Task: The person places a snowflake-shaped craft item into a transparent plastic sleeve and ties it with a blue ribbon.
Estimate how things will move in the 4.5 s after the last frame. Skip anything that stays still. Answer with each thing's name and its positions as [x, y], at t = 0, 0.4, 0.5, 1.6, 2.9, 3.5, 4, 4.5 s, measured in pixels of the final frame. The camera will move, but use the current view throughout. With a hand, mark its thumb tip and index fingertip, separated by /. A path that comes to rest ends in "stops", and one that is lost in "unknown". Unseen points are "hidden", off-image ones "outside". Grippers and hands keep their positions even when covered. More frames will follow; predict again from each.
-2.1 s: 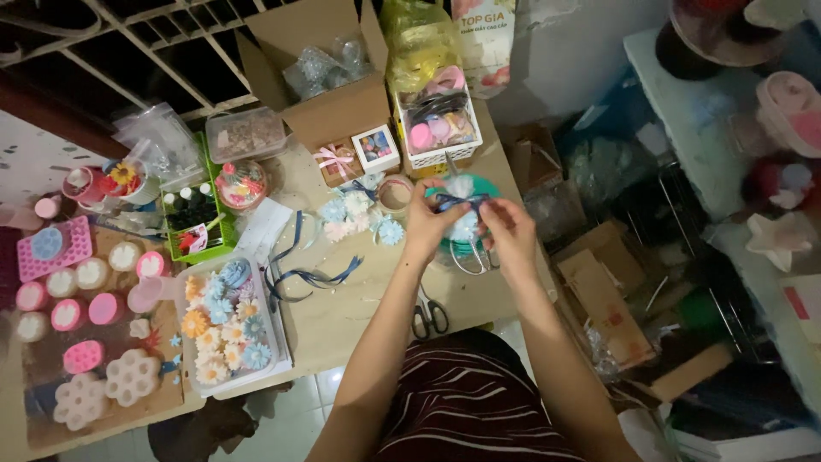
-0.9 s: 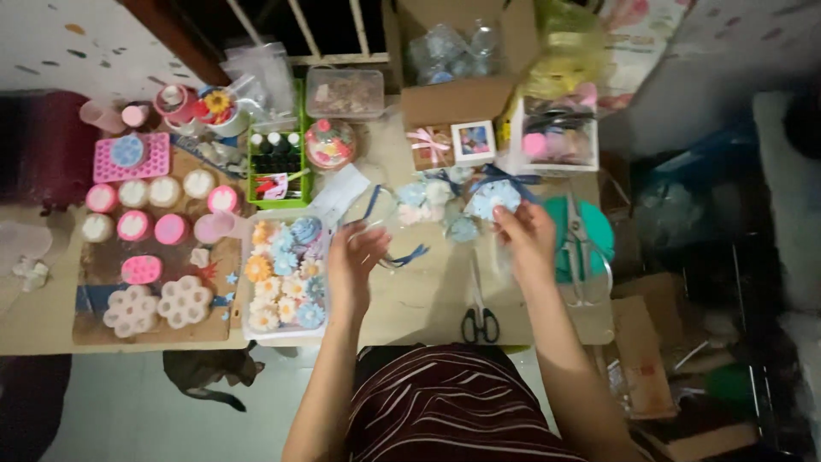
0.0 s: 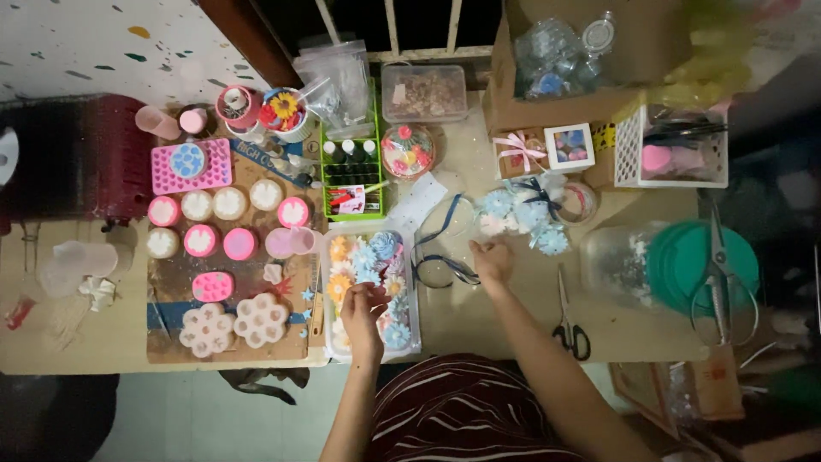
transparent dotted plastic sleeve: [459, 231] [462, 246] [464, 230] [497, 290] [258, 290] [460, 322] [597, 368] [644, 368]
light blue snowflake-shaped craft piece: hidden hidden hidden hidden [367, 246] [474, 277] [620, 339] [678, 342]
left hand: [360, 287]/[373, 285] [420, 265]/[424, 264] [458, 270]/[446, 246] [474, 274]/[500, 251] [223, 297]/[223, 287] [423, 281]/[420, 272] [573, 292]/[611, 291] [613, 281]/[639, 290]
right hand: [472, 238]/[487, 240] [495, 215]/[500, 217] [500, 211]/[503, 212] [490, 361]/[495, 358] [368, 248]/[374, 254] [479, 289]/[498, 285] [599, 363]/[643, 376] [649, 362]/[719, 387]

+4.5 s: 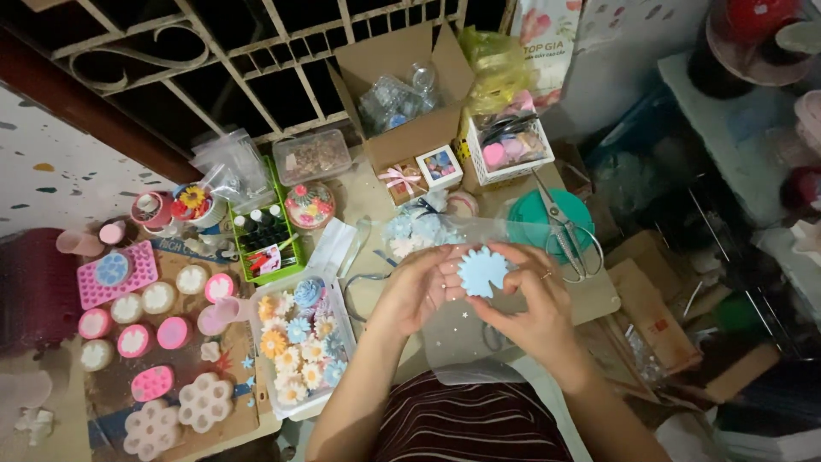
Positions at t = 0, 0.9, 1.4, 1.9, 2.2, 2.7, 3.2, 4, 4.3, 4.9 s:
transparent dotted plastic sleeve: [488, 305] [479, 301] [470, 279] [463, 261] [463, 286] [470, 284] [470, 273] [488, 232] [521, 213] [515, 236]
light blue snowflake-shaped craft piece: [482, 271] [470, 264] [464, 258] [468, 253] [465, 254] [480, 263] [480, 254] [483, 241] [526, 202] [520, 217]
left hand: [443, 247]/[472, 248] [458, 270]/[468, 246] [456, 267]/[461, 238] [466, 266]/[462, 239] [457, 253]/[460, 238] [469, 253]/[478, 243] [442, 261]/[441, 255] [487, 282]/[483, 251] [504, 311]/[518, 291] [513, 225]/[518, 210]
right hand: [476, 295]/[512, 290] [464, 290]/[487, 264] [506, 260]/[510, 246] [470, 278]/[470, 252] [491, 279]/[490, 248] [484, 266]/[484, 252] [486, 254]/[488, 249] [489, 248]/[490, 241] [536, 203]/[535, 204] [530, 221]/[530, 209]

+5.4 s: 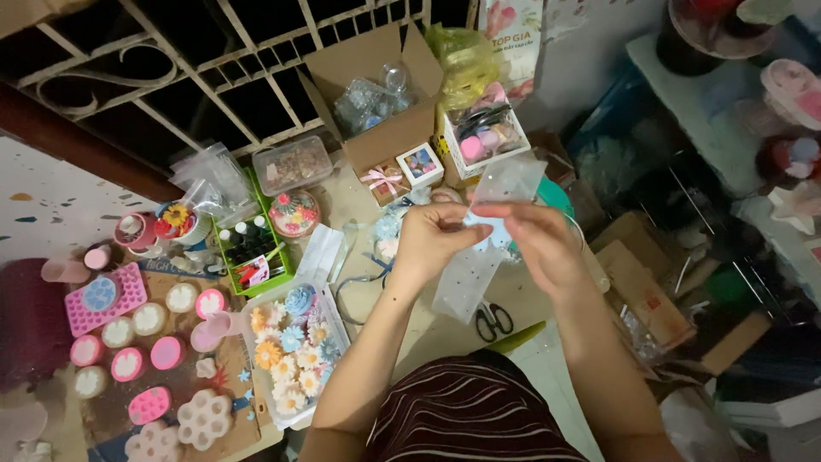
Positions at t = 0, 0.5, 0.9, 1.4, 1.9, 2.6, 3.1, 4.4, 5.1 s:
transparent dotted plastic sleeve: [485, 241] [470, 235] [470, 220] [437, 185] [436, 196] [498, 276] [505, 264] [495, 270] [476, 234]
light blue snowflake-shaped craft piece: [488, 228] [471, 217] [468, 204] [418, 172] [410, 184] [504, 246] [506, 257] [486, 287] [446, 237]
left hand: [486, 229]/[484, 218] [465, 221]/[466, 212] [461, 208]/[463, 202] [411, 182]/[412, 187] [401, 192]/[396, 209] [496, 243]/[491, 242] [497, 255]/[491, 256] [488, 315]/[490, 261] [461, 257]/[465, 242]
right hand: [513, 225]/[485, 211] [585, 178]/[547, 174] [509, 236]/[475, 243] [472, 317]/[455, 282] [485, 301]/[503, 235] [524, 291]/[483, 292] [497, 320]/[493, 315] [493, 258]/[553, 196] [488, 259]/[492, 243]

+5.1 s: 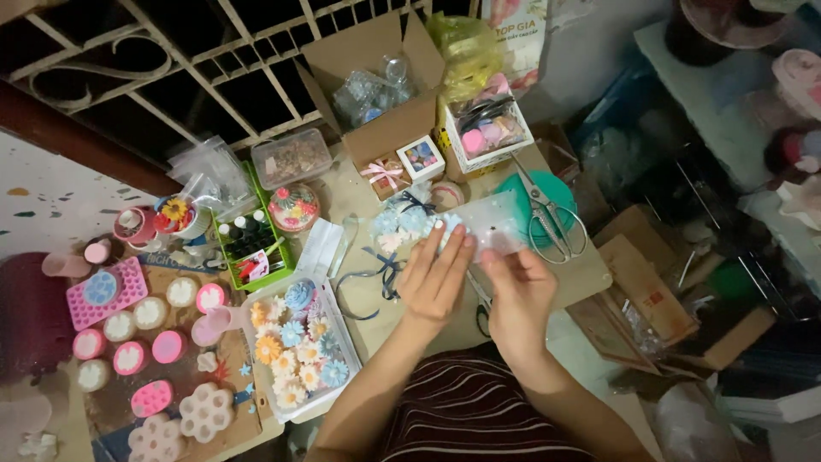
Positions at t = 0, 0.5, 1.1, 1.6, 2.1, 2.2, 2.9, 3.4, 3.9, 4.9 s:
transparent dotted plastic sleeve: [477, 228] [471, 242] [443, 277] [407, 327] [317, 364] [311, 366] [359, 313] [444, 281] [458, 290] [457, 253]
light blue snowflake-shaped craft piece: [446, 231] [467, 264] [441, 303] [407, 350] [326, 379] [321, 378] [367, 334] [441, 300] [432, 308] [443, 284]
navy blue ribbon: [387, 269] [387, 269] [387, 269] [387, 269] [387, 269] [377, 268] [389, 200] [442, 230] [485, 266] hidden
left hand: [461, 252]/[465, 237] [452, 261]/[452, 245] [438, 291]/[439, 288] [404, 332]/[405, 328] [306, 368]/[311, 364] [297, 370]/[303, 364] [356, 315]/[355, 308] [440, 284]/[439, 274] [452, 295]/[455, 284] [457, 255]/[448, 247]
right hand: [489, 254]/[493, 238] [492, 230]/[485, 223] [443, 279]/[441, 269] [413, 317]/[410, 315] [413, 284]/[409, 276] [403, 283]/[399, 278] [429, 228]/[423, 220] [460, 258]/[459, 247] [487, 272]/[476, 267] [472, 262]/[470, 260]

